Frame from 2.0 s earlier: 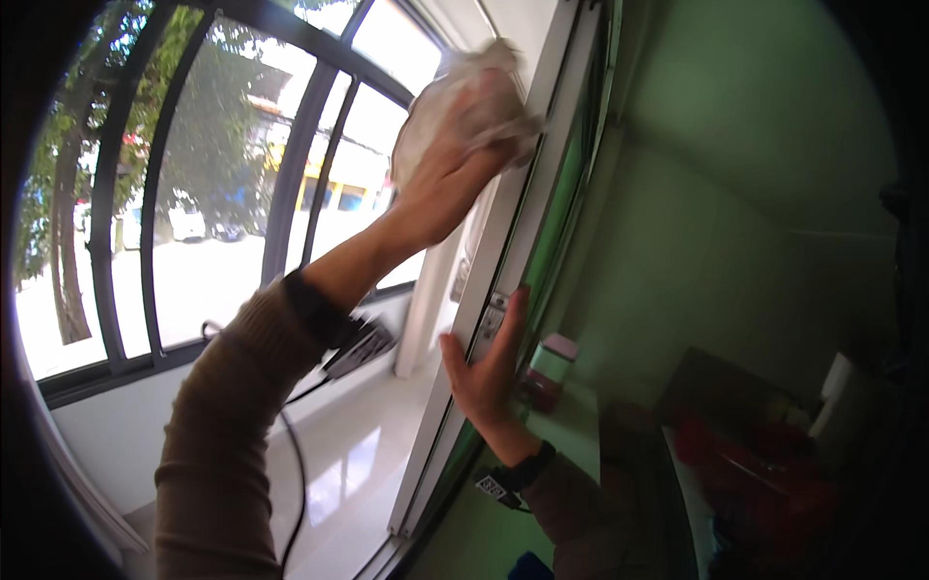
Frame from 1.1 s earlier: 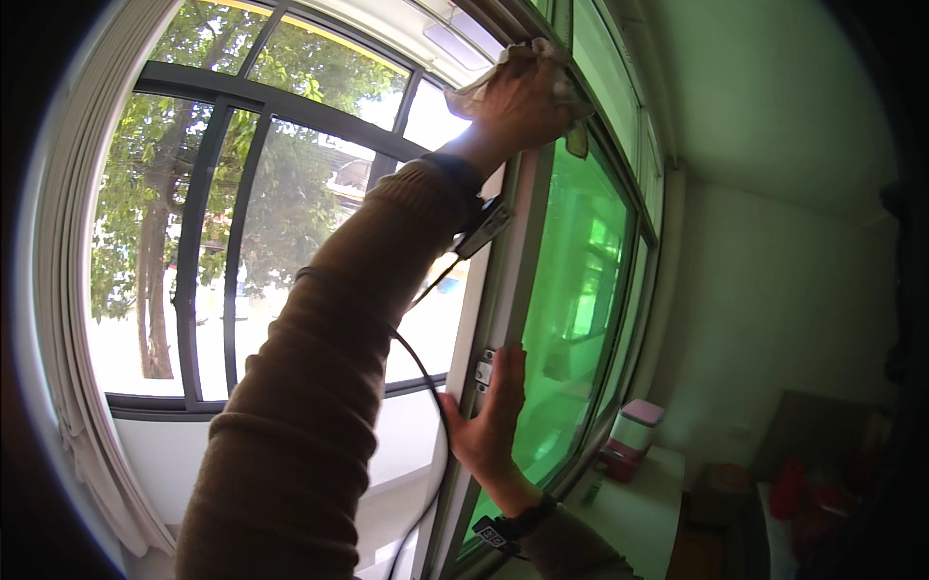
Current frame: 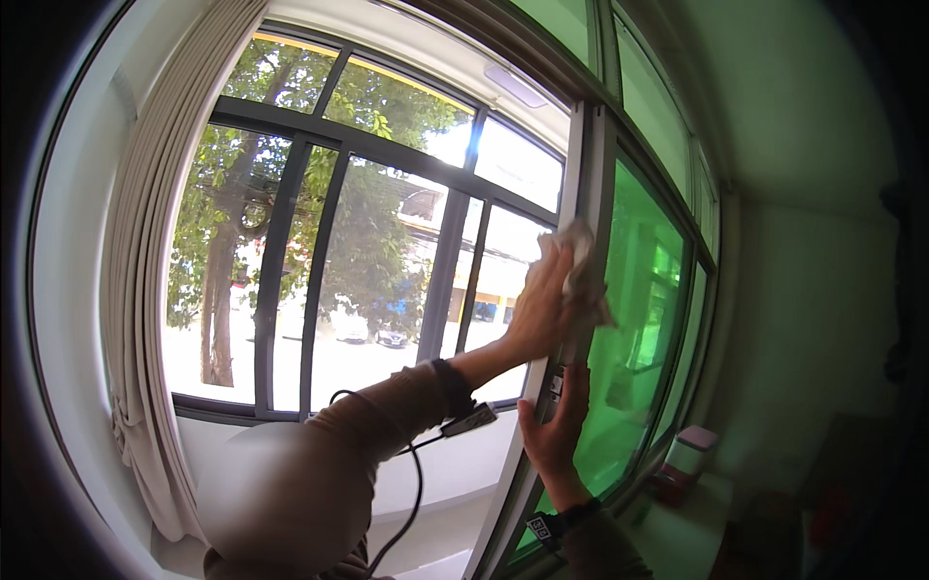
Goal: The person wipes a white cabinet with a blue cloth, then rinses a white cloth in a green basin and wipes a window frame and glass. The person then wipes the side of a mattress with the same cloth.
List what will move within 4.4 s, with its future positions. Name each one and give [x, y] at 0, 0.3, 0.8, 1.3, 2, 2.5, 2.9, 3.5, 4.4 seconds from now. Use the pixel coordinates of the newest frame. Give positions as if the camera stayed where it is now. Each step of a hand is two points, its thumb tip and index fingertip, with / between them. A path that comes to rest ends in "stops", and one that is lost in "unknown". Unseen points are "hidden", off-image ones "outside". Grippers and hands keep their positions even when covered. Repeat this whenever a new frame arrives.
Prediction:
white cloth: [575, 268] [489, 361] [517, 394] [569, 336] [527, 541] [576, 441] [510, 505] [487, 503] [335, 564]
green sliding window pane with black handle: hidden hidden hidden hidden [555, 449] [555, 449] [566, 398] [553, 408] [506, 397]
green sliding window pane with silver latch: [631, 326] [631, 326] [631, 326] hidden hidden hidden hidden [611, 382] [637, 341]
left hand: [578, 300]/[565, 245] [514, 312]/[521, 321] [515, 382]/[535, 394] [573, 356]/[595, 346] [529, 549]/[543, 555] [573, 438]/[597, 454] [513, 521]/[523, 508] [503, 527]/[498, 517] [362, 560]/[348, 547]
right hand: [524, 402]/[571, 367] [522, 401]/[571, 367] [526, 400]/[577, 365] [541, 396]/[598, 359] [570, 391]/[601, 379] [553, 395]/[602, 357] [549, 395]/[600, 360] [559, 390]/[580, 358] [576, 444]/[598, 433]

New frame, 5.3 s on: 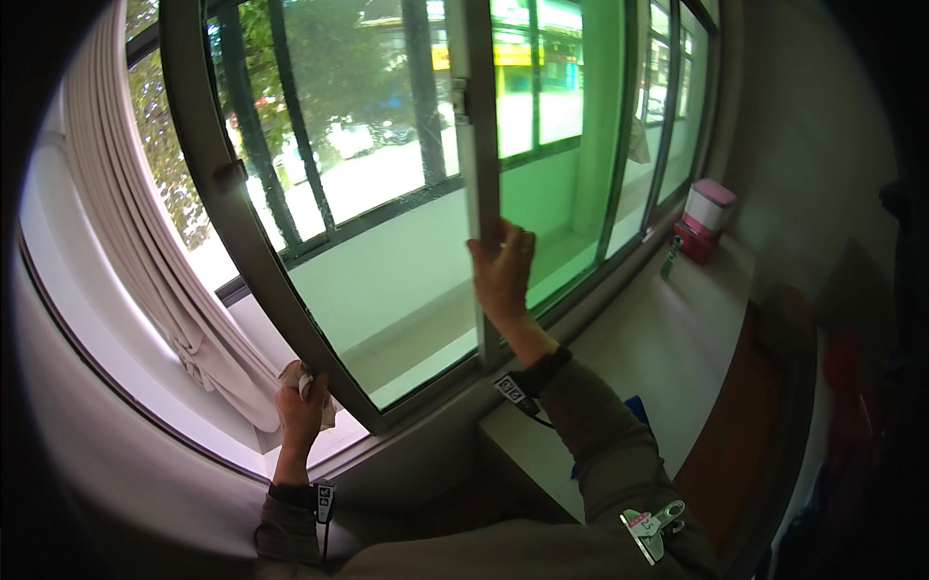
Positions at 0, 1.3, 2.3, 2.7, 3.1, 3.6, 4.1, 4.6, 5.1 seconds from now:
white cloth: [305, 389] [321, 393] [269, 448] [249, 471] [288, 463] [282, 472] [267, 483] [265, 485] [261, 490]
green sliding window pane with black handle: [377, 181] [400, 224] stops
green sliding window pane with silver latch: [555, 145] [471, 159] [367, 206] [354, 224] [369, 205] [356, 194] [337, 194] stops
left hand: [322, 375]/[316, 376] [322, 361]/[328, 364] [279, 394]/[282, 380] [248, 461]/[257, 454] [321, 475]/[295, 455] [305, 479]/[283, 463] [280, 480]/[254, 465] [274, 485]/[258, 470] [269, 486]/[252, 470]
right hand: [470, 242]/[500, 219] [319, 332]/[338, 296] [250, 417]/[241, 359] [254, 437]/[243, 392] [259, 466]/[241, 415] [262, 482]/[237, 431] [282, 483]/[251, 449] [459, 327]/[460, 299] [586, 257]/[590, 253]

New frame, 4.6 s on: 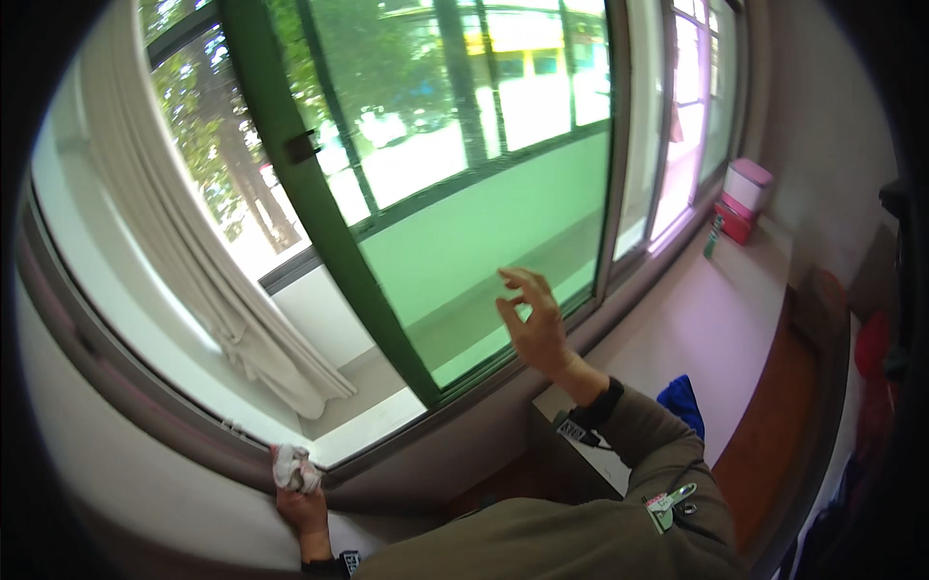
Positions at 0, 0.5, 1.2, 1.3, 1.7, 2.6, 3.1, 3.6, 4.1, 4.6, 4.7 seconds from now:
white cloth: [295, 468] [291, 472] [395, 383] [403, 362] [424, 350] [398, 369] [383, 368] [359, 371] [389, 362] [422, 359] [429, 355]
green sliding window pane with black handle: [501, 159] [501, 159] [501, 159] [501, 159] [514, 127] [496, 134] [512, 121] [506, 99] [506, 98] [498, 123] [498, 110]
left hand: [304, 468]/[289, 452] [299, 469]/[282, 452] [405, 386]/[393, 366] [416, 363]/[389, 338] [423, 345]/[434, 337] [401, 360]/[400, 354] [390, 350]/[385, 348] [373, 357]/[360, 348] [397, 346]/[390, 344] [432, 353]/[425, 341] [443, 355]/[429, 339]
right hand: [503, 299]/[504, 270] [630, 234]/[634, 230] [600, 252]/[593, 260] [613, 240]/[612, 244] [662, 122]/[653, 121] [655, 115]/[655, 118] [651, 114]/[654, 115] [649, 113]/[653, 112] [649, 116]/[653, 117] [648, 146]/[661, 145] [639, 164]/[652, 156]

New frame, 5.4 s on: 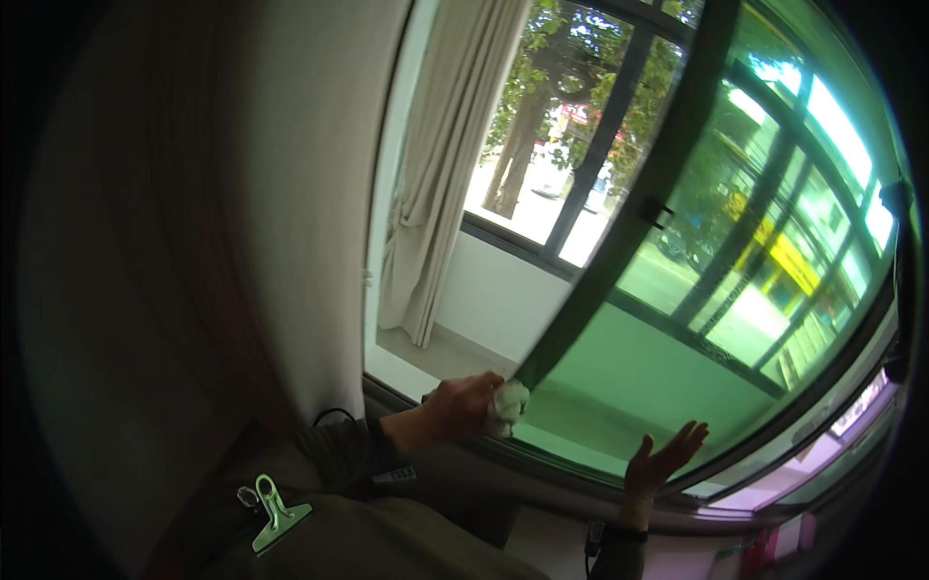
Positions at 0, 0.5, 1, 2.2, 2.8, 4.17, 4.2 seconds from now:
white cloth: [507, 407] [420, 289] [364, 257] [519, 505] [321, 555] outside outside
left hand: [510, 413]/[509, 387] [418, 317]/[425, 266] [366, 285]/[340, 246] [515, 496]/[523, 490] [319, 558]/[327, 552] outside outside
right hand: [648, 434]/[694, 422] [610, 460]/[653, 448] [469, 541]/[494, 531] outside outside unknown

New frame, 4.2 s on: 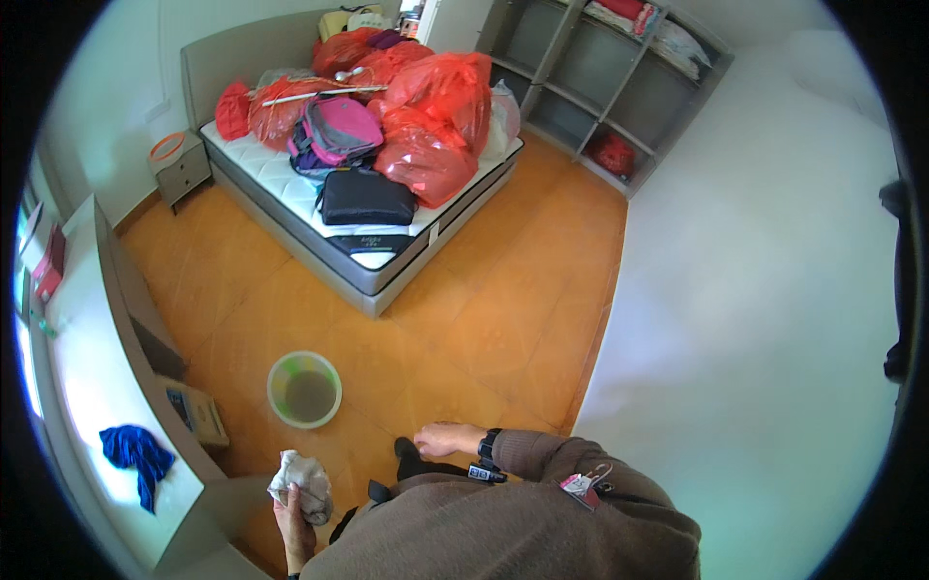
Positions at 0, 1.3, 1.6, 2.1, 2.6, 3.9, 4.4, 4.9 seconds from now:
white cloth: [302, 483] [305, 344] [307, 356] [294, 351] [304, 367] [316, 419] [308, 422] [318, 424]
left hand: [299, 491]/[288, 474] [294, 354]/[290, 320] [306, 372]/[312, 331] [283, 375]/[276, 366] [279, 383]/[277, 380] [302, 420]/[302, 431] [298, 414]/[311, 419] [308, 422]/[311, 430]
right hand: [419, 452]/[416, 445] [319, 341]/[322, 336] [301, 351]/[297, 341] [314, 335]/[308, 334] [326, 356]/[326, 354] [326, 410]/[330, 398] [304, 425]/[313, 433] [319, 406]/[326, 401]

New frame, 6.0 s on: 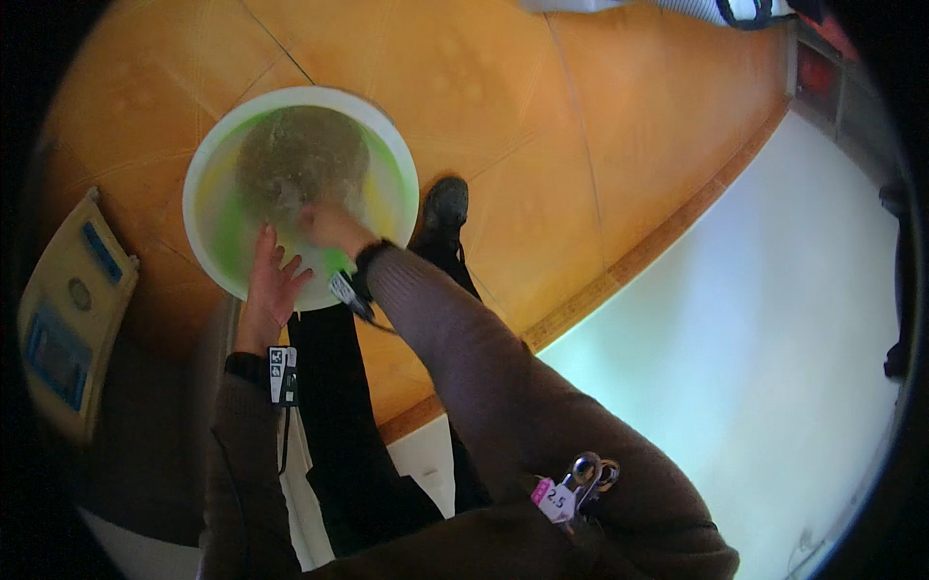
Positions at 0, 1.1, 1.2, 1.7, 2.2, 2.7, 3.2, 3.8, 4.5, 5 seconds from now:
white cloth: [295, 206] [305, 250] [301, 248] [274, 213] [287, 219] [299, 225] [311, 231] [343, 213] [372, 210] [426, 169]
green and white plastic basin: [300, 197] [300, 197] [300, 197] [300, 197] [300, 197] [300, 197] [300, 197] [300, 197] [300, 197] [320, 139]
left hand: [268, 226]/[277, 229] [283, 213]/[278, 209] [285, 213]/[278, 204] [260, 206]/[264, 187] [286, 233]/[284, 204] [290, 232]/[288, 207] [277, 220]/[296, 203] [340, 260]/[332, 235] [321, 233]/[326, 226] [240, 135]/[229, 123]
right hand: [296, 217]/[301, 217] [303, 211]/[279, 226] [299, 212]/[282, 219] [275, 190]/[264, 206] [298, 192]/[261, 213] [286, 197]/[263, 216] [323, 226]/[329, 211] [384, 176]/[361, 193] [428, 169]/[409, 178] [380, 168]/[384, 168]

